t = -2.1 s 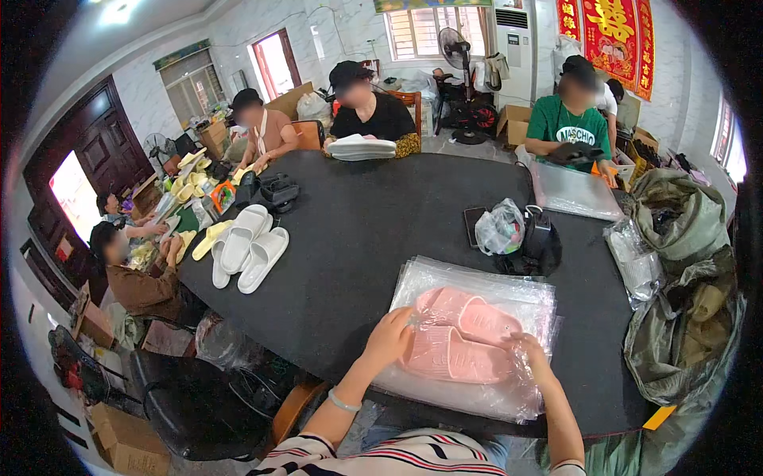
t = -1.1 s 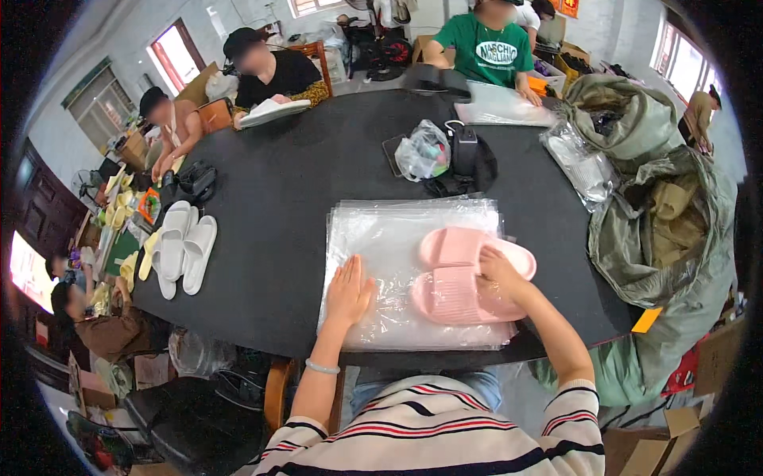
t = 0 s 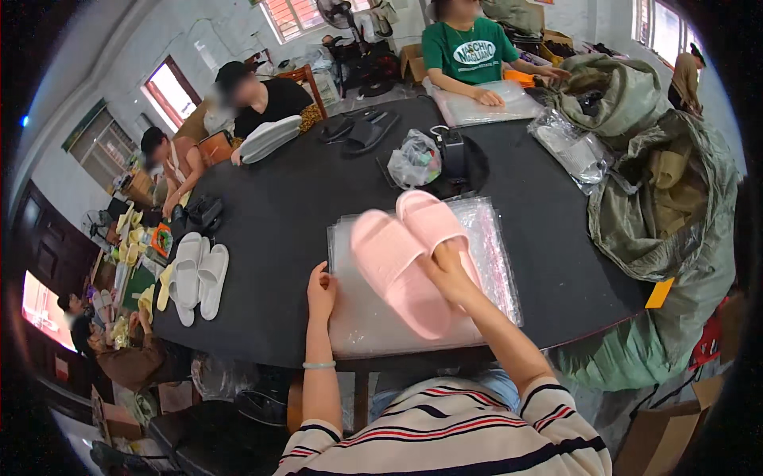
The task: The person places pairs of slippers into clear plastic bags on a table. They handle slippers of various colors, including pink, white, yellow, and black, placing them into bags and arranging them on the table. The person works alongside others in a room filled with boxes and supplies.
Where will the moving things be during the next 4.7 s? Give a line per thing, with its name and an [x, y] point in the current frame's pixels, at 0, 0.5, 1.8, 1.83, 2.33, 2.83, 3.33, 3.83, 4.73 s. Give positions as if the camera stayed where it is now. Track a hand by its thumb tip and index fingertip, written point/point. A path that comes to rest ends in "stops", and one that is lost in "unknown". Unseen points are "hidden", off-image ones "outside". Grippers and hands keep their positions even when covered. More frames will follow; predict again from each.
pair of pink slippers: [414, 259] [412, 275] [242, 289] [241, 290] [228, 283] [216, 284] stops
left hand: [333, 280]/[325, 262] [414, 294]/[408, 272] [271, 307]/[259, 298] [268, 306]/[256, 297] [249, 297]/[238, 290] [236, 294]/[219, 287] [347, 295]/[336, 277] [355, 306]/[340, 280] [354, 303]/[339, 278]
right hand: [424, 258]/[425, 237] [476, 271]/[474, 251] [484, 274]/[470, 258] [483, 274]/[471, 258] [485, 273]/[472, 258] [481, 276]/[471, 262] [504, 257]/[508, 237] [475, 312]/[466, 284] [555, 198]/[559, 203]

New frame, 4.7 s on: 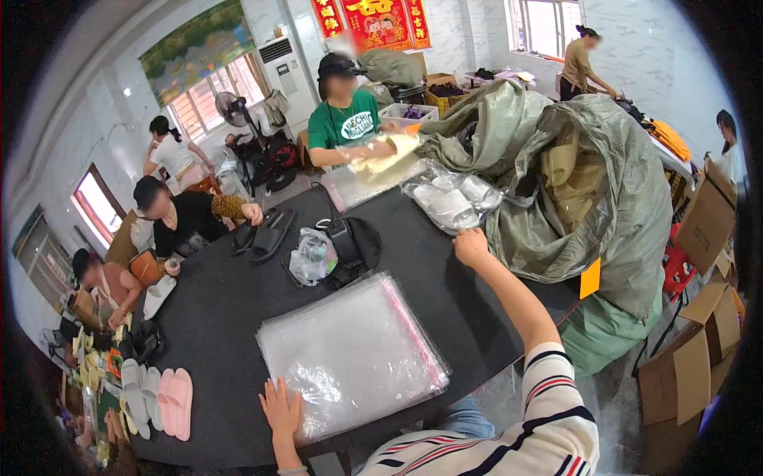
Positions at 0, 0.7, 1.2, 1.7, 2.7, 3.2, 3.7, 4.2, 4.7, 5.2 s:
pair of white slippers: [453, 199] [357, 332] [369, 320] [299, 350] [333, 364] [340, 357] [444, 304] [487, 279] [354, 329] [352, 337]
clear plastic bag: [451, 199] [372, 315] [368, 313] [292, 324] [344, 360] stops
left hand: [298, 398]/[278, 379] [308, 398]/[279, 379] [310, 397]/[280, 378] [310, 400]/[280, 379] [294, 382]/[282, 368] [310, 389]/[291, 373] [314, 388]/[296, 374] [313, 399]/[304, 384] [322, 412]/[308, 393] [291, 419]/[276, 409]
right hand: [453, 244]/[459, 246] [343, 313]/[321, 282] [398, 268]/[398, 274] [303, 242]/[277, 271] [365, 361]/[347, 345] [342, 361]/[338, 351] [461, 306]/[455, 295] [483, 280]/[475, 269] [346, 321]/[348, 312] [431, 370]/[432, 363]

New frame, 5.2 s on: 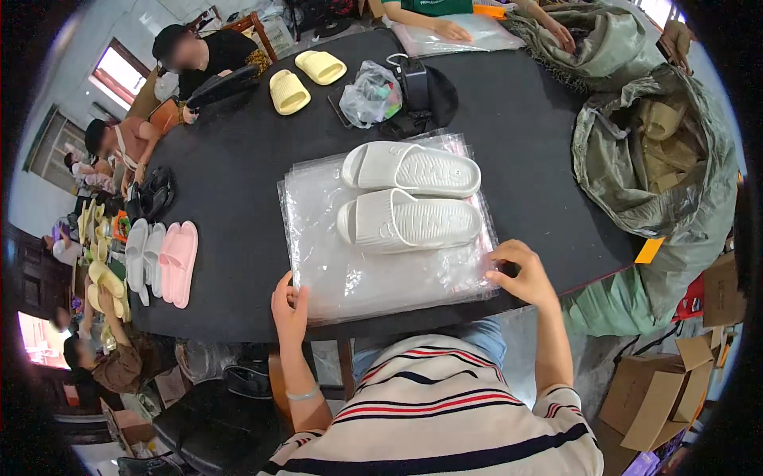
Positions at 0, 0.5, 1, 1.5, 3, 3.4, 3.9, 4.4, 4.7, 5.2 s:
pair of white slippers: [410, 196] [410, 196] [410, 196] [410, 196] [338, 239] [317, 234] [223, 261] [211, 256] [202, 251] [189, 241]
left hand: [305, 288]/[289, 273] [295, 293]/[282, 277] [288, 294]/[278, 279] [316, 277]/[299, 253] [362, 252]/[342, 226] [326, 237]/[309, 226] [244, 265]/[227, 255] [246, 273]/[227, 262] [233, 267]/[215, 257] [216, 253]/[200, 247]
right hand: [488, 269]/[491, 260] [483, 259]/[486, 257] [494, 265]/[500, 269] [476, 247]/[479, 224] [417, 216]/[412, 208] [417, 217]/[412, 213] [419, 216]/[416, 212] [422, 214]/[418, 212] [424, 214]/[420, 212] [428, 212]/[424, 210]

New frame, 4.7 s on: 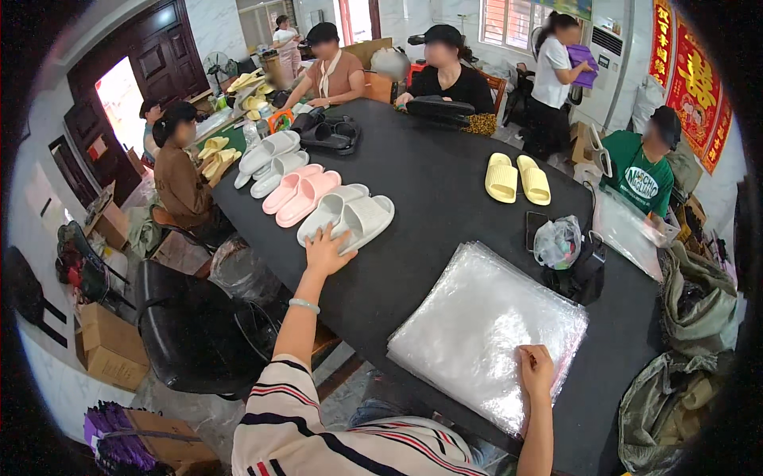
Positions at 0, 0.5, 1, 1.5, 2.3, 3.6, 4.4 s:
pair of white slippers: [347, 219] [339, 200] stops
pair of yellow slippers: hidden hidden hidden hidden hidden [697, 375] [513, 350]
clear plastic bag: hidden hidden hidden hidden hidden [697, 375] [515, 346]
left hand: [355, 254]/[348, 232] [348, 230]/[339, 211] [446, 312]/[445, 283] [441, 324]/[443, 294] [433, 317]/[436, 289] [438, 321]/[439, 293] [448, 324]/[449, 300]
right hand: [524, 352]/[524, 349] [528, 353]/[526, 350] [490, 375]/[502, 348] [541, 396]/[558, 373] unknown

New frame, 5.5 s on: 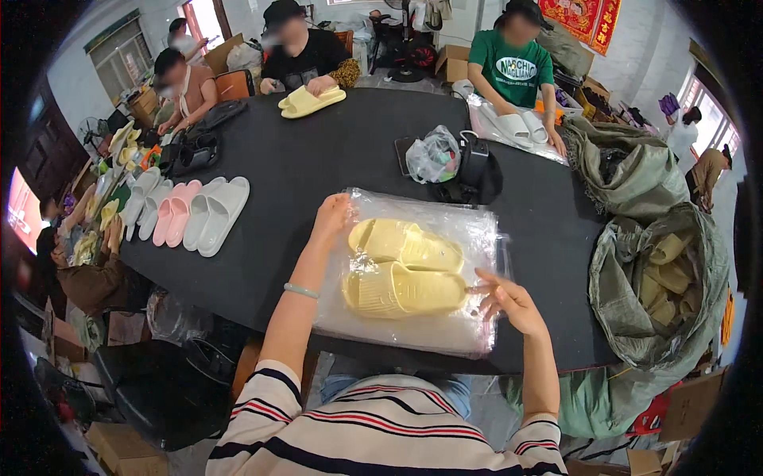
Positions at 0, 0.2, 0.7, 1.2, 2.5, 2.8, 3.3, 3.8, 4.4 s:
pair of yellow slippers: [403, 268] [402, 270] [402, 271] [399, 272] [395, 271] [460, 278] [545, 261] [399, 272] [403, 278]
clear plastic bag: [414, 271] [413, 271] [409, 272] [405, 272] [405, 272] [404, 272] [397, 272] [397, 272] [404, 270]
left hand: [347, 198]/[348, 197] [337, 238]/[329, 224] [336, 278]/[335, 260] [334, 302]/[326, 275] [342, 295]/[329, 269] [354, 303]/[331, 271] [366, 306]/[345, 269] [384, 306]/[376, 272] [333, 281]/[335, 270]
right hand: [496, 288]/[478, 273] [495, 311]/[479, 293] [476, 310]/[460, 314] [479, 306]/[461, 314] [398, 278]/[400, 269] [471, 285]/[469, 272] [555, 272]/[558, 256] [407, 274]/[418, 272] [470, 261]/[465, 256]

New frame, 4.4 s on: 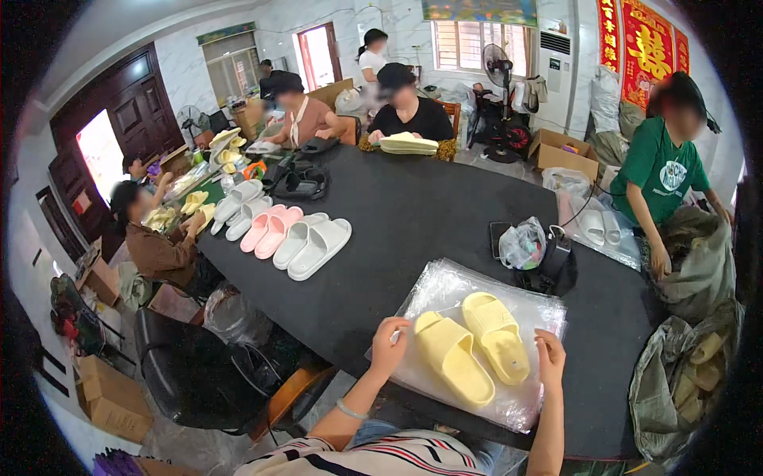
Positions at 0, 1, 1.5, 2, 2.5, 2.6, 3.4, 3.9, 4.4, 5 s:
pair of yellow slippers: [473, 347] [459, 340] [338, 262] [316, 247] [299, 236] stops
pair of yellow slippers in a clear bag: hidden hidden hidden hidden [630, 302] [630, 302] [630, 302] [613, 316] [619, 304] [456, 349]
left hand: [411, 336]/[415, 327] [467, 352]/[453, 337] [323, 263]/[328, 256] [338, 273]/[336, 249] [313, 246]/[306, 227] [299, 242]/[292, 222] [422, 330]/[423, 307] [419, 330]/[420, 307] [424, 332]/[424, 309] [417, 332]/[416, 310]
right hand: [534, 343]/[530, 338] [524, 350]/[521, 345] [521, 351]/[521, 345] [521, 354]/[522, 346] [521, 356]/[522, 347] [517, 353]/[518, 344] [618, 321]/[645, 310] [609, 345]/[615, 343] [614, 331]/[629, 332] [461, 401]/[460, 391]

